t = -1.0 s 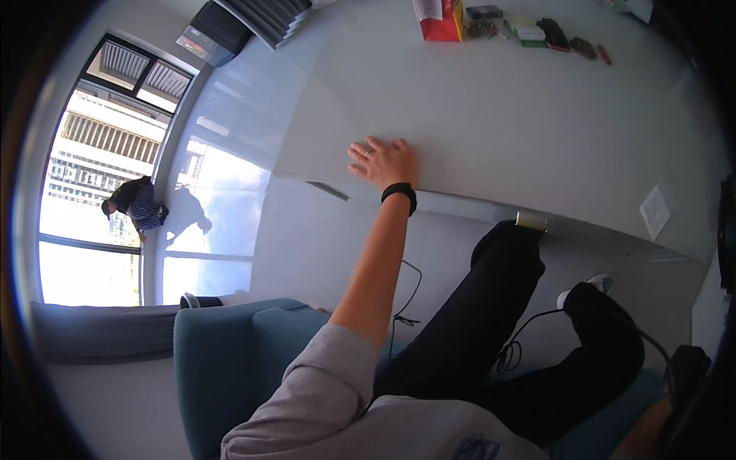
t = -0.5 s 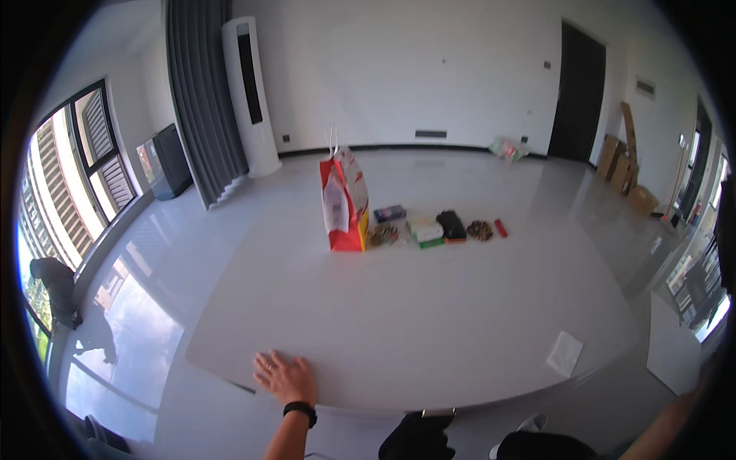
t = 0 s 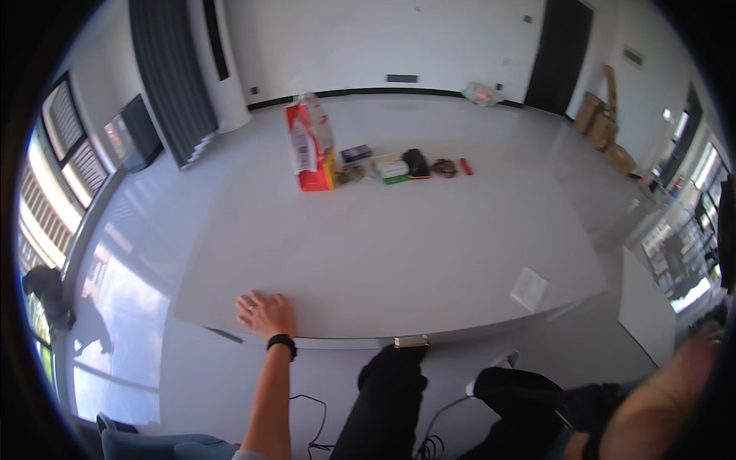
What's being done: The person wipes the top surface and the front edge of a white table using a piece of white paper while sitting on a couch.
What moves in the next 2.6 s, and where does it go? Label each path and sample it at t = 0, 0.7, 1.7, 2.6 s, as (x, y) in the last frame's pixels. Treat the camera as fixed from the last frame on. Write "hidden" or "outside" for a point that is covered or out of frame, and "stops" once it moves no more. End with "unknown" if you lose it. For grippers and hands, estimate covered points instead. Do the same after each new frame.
white paper tissue: (529, 289) (529, 289) (499, 296) (479, 297)

